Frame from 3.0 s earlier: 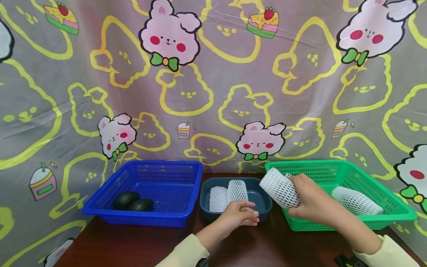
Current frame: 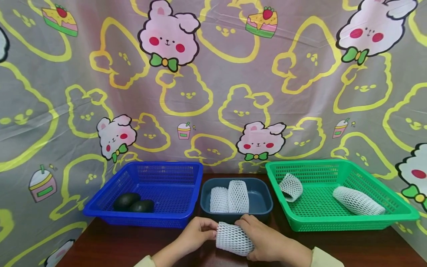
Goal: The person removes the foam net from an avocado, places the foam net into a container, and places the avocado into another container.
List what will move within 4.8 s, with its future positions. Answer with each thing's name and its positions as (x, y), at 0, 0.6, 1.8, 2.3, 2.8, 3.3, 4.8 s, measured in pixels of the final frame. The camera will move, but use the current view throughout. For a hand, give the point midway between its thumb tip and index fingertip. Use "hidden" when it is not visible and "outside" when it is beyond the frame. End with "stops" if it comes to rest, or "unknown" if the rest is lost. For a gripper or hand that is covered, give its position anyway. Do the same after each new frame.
dark green avocado: (238, 240) (240, 240) (242, 241) (242, 241) (239, 239) (233, 237) (225, 233)
left hand: (219, 234) (224, 239) (237, 240) (240, 240) (236, 239) (230, 237) (226, 235)
right hand: (240, 244) (243, 240) (248, 243) (248, 244) (250, 243) (252, 241) (243, 240)

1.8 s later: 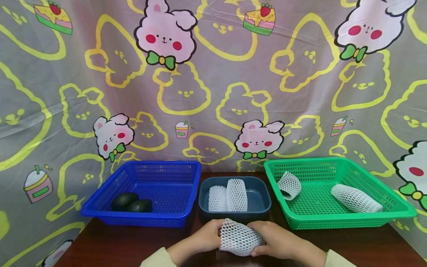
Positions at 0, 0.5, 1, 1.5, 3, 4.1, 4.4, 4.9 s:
white foam net: (240, 238) (240, 238) (239, 237) (239, 236) (238, 236) (259, 226) (261, 218) (263, 205)
dark green avocado: (240, 240) (240, 239) (237, 238) (231, 236) (224, 232) (219, 231) stops
left hand: (235, 238) (238, 239) (234, 238) (228, 235) (225, 234) (215, 231) stops
right hand: (247, 242) (246, 242) (249, 242) (250, 239) (241, 239) (264, 230) (264, 220) (267, 209)

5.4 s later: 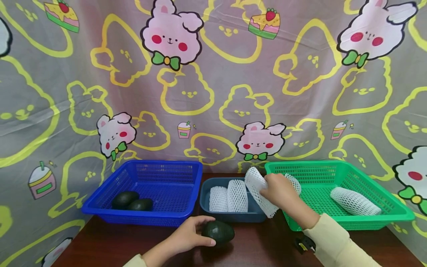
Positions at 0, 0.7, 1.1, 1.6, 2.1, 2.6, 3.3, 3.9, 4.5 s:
white foam net: (259, 191) (253, 184) (249, 180) (247, 184) (245, 186) (247, 187) (249, 194) (251, 195) (254, 196)
dark green avocado: (218, 232) (218, 232) (218, 232) (218, 232) (218, 233) (218, 232) (217, 230) (209, 220) (188, 199)
right hand: (264, 192) (257, 186) (254, 189) (249, 193) (248, 195) (245, 197) (245, 196) (233, 194) (208, 192)

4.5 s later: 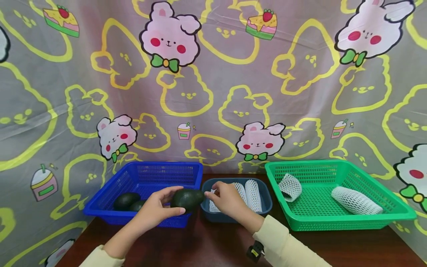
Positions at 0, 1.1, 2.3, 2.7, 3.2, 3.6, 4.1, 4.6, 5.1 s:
dark green avocado: (187, 200) (161, 180) (156, 188) (155, 191) stops
left hand: (184, 199) (157, 182) (153, 188) (152, 191) unknown
right hand: (208, 193) (188, 209) (188, 208) (188, 208) (188, 208) (188, 208) (189, 208) (193, 206) (207, 201)

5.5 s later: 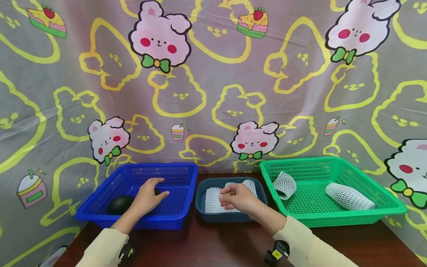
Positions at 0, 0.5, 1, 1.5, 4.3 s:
left hand: (165, 186) (193, 189) (220, 196) (253, 204) (282, 209)
right hand: (219, 196) (244, 190) (265, 185) (294, 183) unknown

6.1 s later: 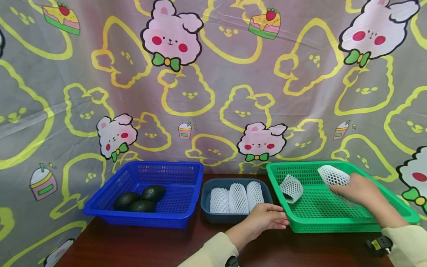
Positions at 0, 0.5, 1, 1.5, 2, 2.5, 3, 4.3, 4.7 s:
avocado in white foam net: hidden (326, 177) (311, 176) (293, 183) (274, 195) (257, 214) (247, 232) (240, 242) (239, 242)
left hand: (285, 214) (275, 212) (263, 209) (248, 212) (234, 212) (226, 220) (220, 230) (222, 240) (224, 237)

